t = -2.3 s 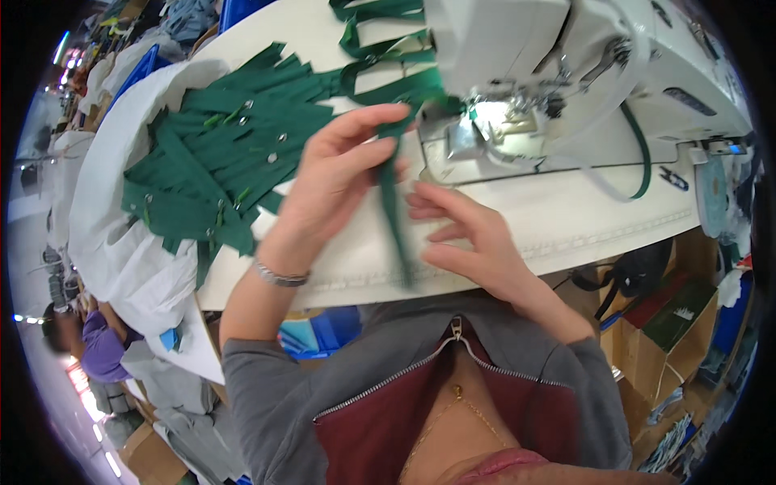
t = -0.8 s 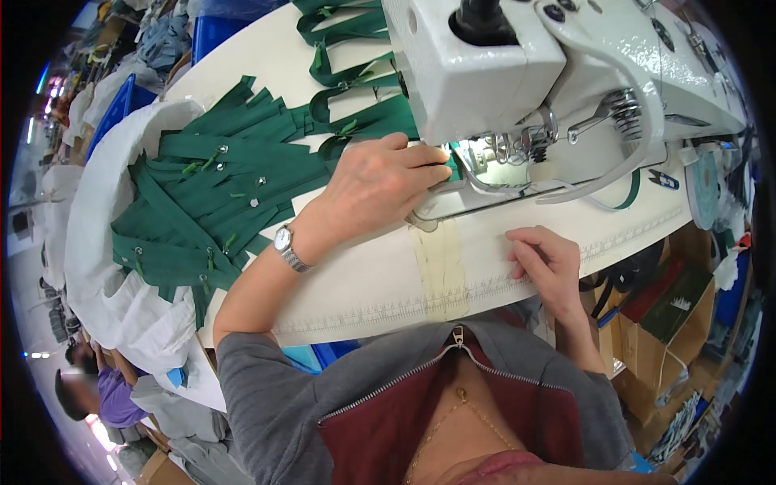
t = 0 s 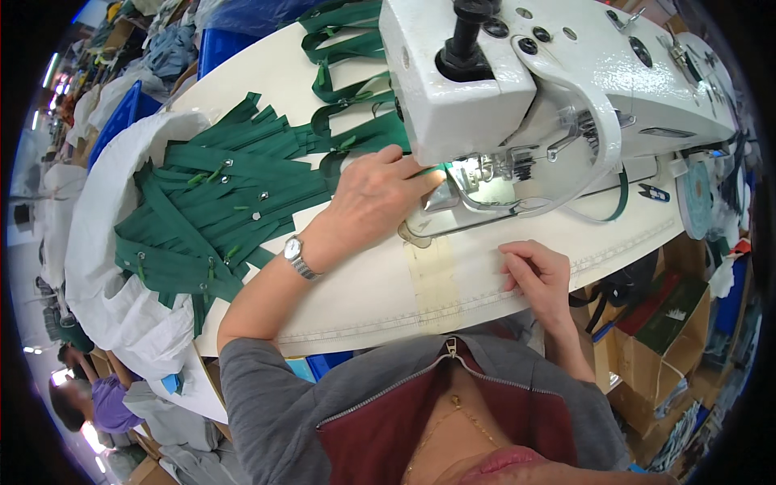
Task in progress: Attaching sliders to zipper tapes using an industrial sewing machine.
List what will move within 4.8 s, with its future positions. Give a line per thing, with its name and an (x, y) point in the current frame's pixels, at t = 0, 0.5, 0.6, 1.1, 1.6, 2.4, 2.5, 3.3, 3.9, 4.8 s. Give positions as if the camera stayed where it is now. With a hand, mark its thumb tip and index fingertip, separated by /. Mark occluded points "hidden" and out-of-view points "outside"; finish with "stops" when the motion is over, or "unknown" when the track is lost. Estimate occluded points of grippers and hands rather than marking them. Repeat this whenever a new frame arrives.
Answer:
green zipper: (331, 164) (333, 147) (324, 150) stops
green zipper: hidden hidden (232, 208) (266, 240) (310, 197) (310, 197) (310, 198) (310, 195) (310, 194) (366, 230)
left hand: (416, 192)/(433, 181) (357, 198)/(358, 188) (308, 202)/(305, 196) (346, 225)/(352, 209) (423, 184)/(426, 175) (406, 205)/(422, 192) (407, 205)/(423, 192) (420, 196)/(432, 181) (419, 196)/(435, 183) (362, 224)/(354, 171)
right hand: (510, 260)/(500, 251) (510, 259)/(501, 249) (514, 255)/(506, 247) (512, 249)/(505, 239) (508, 258)/(500, 248) (506, 258)/(499, 247) (505, 259)/(498, 247) (504, 259)/(497, 249) (505, 258)/(498, 246) (378, 299)/(370, 277)

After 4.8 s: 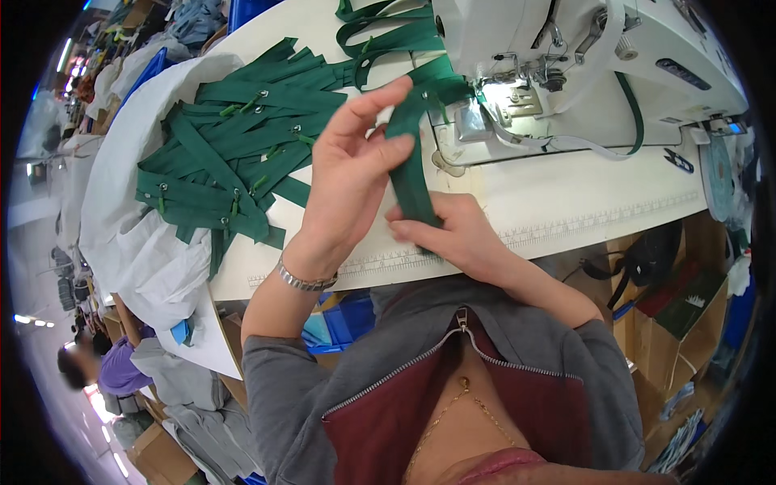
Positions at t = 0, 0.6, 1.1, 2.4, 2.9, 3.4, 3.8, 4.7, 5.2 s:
green zipper: (404, 139) (371, 117) (363, 88) (363, 76) (357, 68) stops
green zipper: hidden hidden (288, 128) (288, 128) (274, 137) (268, 151) (345, 136) (341, 131) (339, 130)
left hand: (399, 139)/(394, 90) (446, 156)/(463, 141) (444, 133)/(461, 124) (439, 122)/(456, 110) (349, 133)/(348, 115) (337, 133)/(335, 125) (448, 144)/(467, 130) (448, 131)/(466, 121) (446, 129)/(465, 120)
right hand: (408, 227)/(400, 208) (494, 164)/(476, 183) (537, 209)/(527, 198) (535, 203)/(527, 193) (541, 200)/(533, 190) (539, 198)/(532, 189) (536, 199)/(528, 189) stops

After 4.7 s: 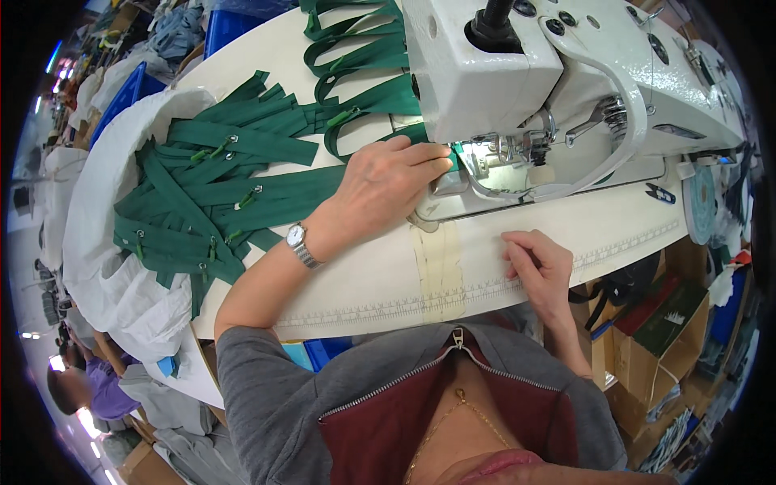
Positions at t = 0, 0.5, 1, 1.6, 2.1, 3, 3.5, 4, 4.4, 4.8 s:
green zipper: (313, 186) (311, 185) (310, 183) (319, 208) (307, 199) (344, 179) (337, 145) (334, 144) (337, 137) (326, 125)
left hand: (424, 177)/(444, 166) (423, 175)/(442, 165) (424, 170)/(443, 162) (361, 199)/(382, 142) (342, 184)/(344, 139) (420, 227)/(445, 214) (425, 188)/(443, 178) (430, 181)/(442, 168) (428, 174)/(442, 163) (404, 167)/(411, 153)
right hand: (511, 249)/(505, 237) (510, 249)/(505, 237) (512, 246)/(506, 234) (479, 254)/(476, 233) (451, 247)/(437, 243) (461, 229)/(456, 205) (517, 252)/(512, 241) (514, 252)/(510, 241) stops

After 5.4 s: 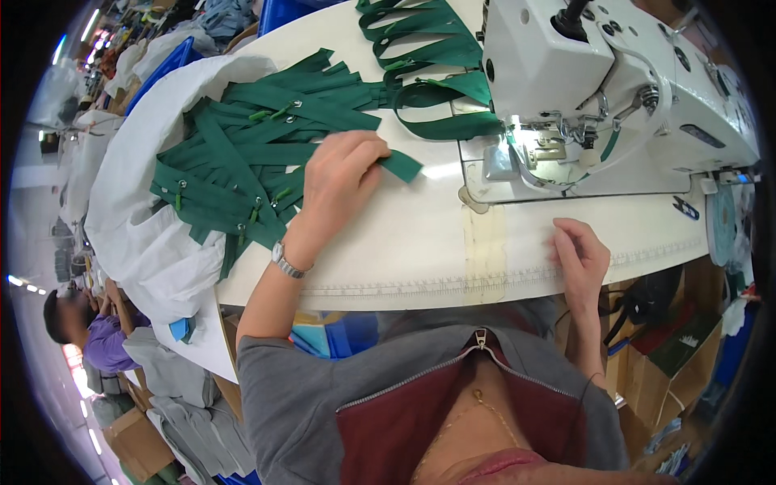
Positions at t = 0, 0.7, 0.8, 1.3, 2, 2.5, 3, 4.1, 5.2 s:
green zipper: (309, 170) (378, 158) (377, 156) (375, 152) (375, 147) (432, 173) (400, 147) (399, 133) (389, 113)
left hand: (377, 164)/(386, 153) (476, 170)/(492, 161) (476, 169)/(491, 160) (477, 164)/(494, 155) (400, 161)/(428, 122) (421, 174)/(443, 136) (476, 169)/(478, 161) (474, 142)/(487, 143) (474, 132)/(476, 123)
right hand: (559, 235)/(555, 224) (551, 239)/(548, 228) (551, 239)/(548, 228) (552, 238)/(548, 227) (528, 244)/(530, 223) (505, 246)/(496, 226) (551, 236)/(550, 202) unknown

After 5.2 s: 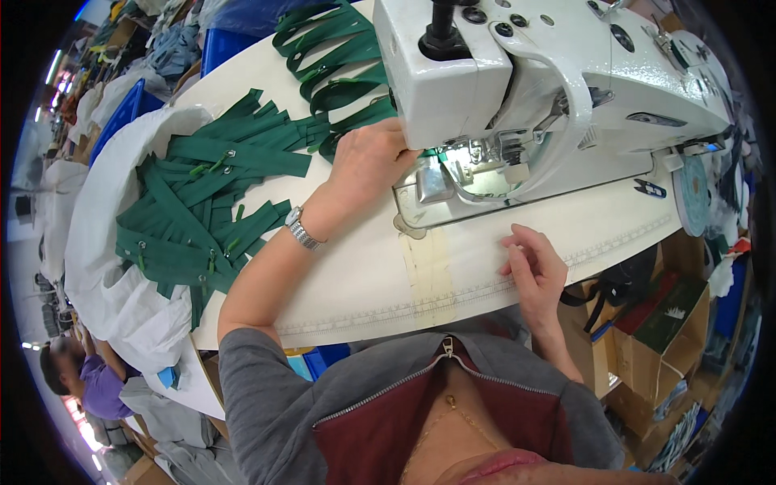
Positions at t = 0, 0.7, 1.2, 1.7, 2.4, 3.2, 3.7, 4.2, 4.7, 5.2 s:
green zipper: (327, 145) (305, 82) stops
green zipper: (240, 154) (233, 158) (299, 166) (303, 164) (303, 163) (303, 155) (345, 198) (335, 165) (334, 143) (330, 138)
left hand: (416, 151)/(417, 142) (285, 167)/(297, 155) (416, 198)/(435, 183) (418, 185)/(434, 170) (424, 188)/(441, 173) (334, 170)/(343, 136) unknown
right hand: (515, 252)/(514, 229) (520, 246)/(515, 230) (514, 248)/(509, 237) (513, 253)/(508, 240) (513, 251)/(509, 238) (465, 254)/(465, 216) (394, 279)/(392, 249) (444, 205)/(431, 235) (519, 252)/(507, 242) (520, 247)/(510, 240)

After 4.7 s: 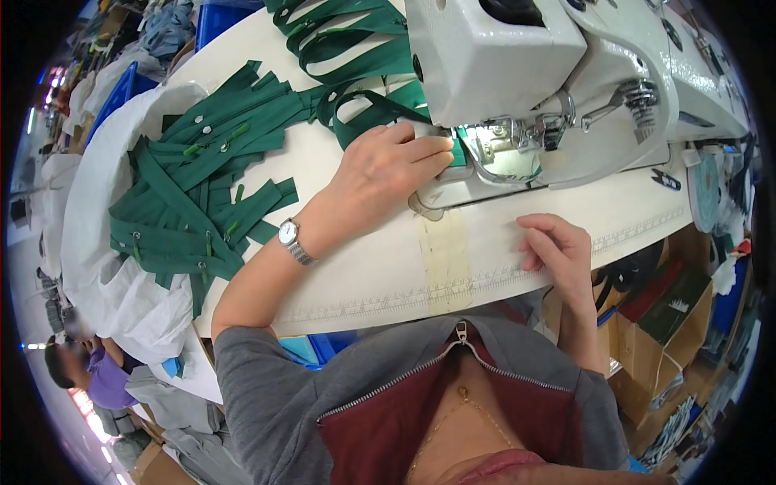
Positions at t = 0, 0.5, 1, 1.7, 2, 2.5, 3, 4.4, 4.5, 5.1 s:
green zipper: (333, 119) (327, 113) (329, 107) (314, 108) stops
green zipper: hidden hidden (201, 221) (200, 235) (199, 235) (307, 210) (304, 199) (412, 205) (381, 193) (324, 166)
left hand: (423, 172)/(442, 158) (429, 164)/(446, 148) (427, 159)/(441, 146) (253, 214)/(251, 206) (257, 206)/(256, 198) (427, 181)/(448, 164) (428, 164)/(447, 150) (390, 192)/(390, 128) (367, 173)/(364, 112) (427, 188)/(450, 173)
right hand: (533, 235)/(520, 224) (534, 230)/(522, 221) (530, 232)/(520, 220) (535, 218)/(526, 209) (534, 220)/(525, 212) (525, 228)/(517, 216) (525, 228)/(515, 217) (412, 256)/(400, 234) (433, 253)/(418, 239) (517, 215)/(503, 213)

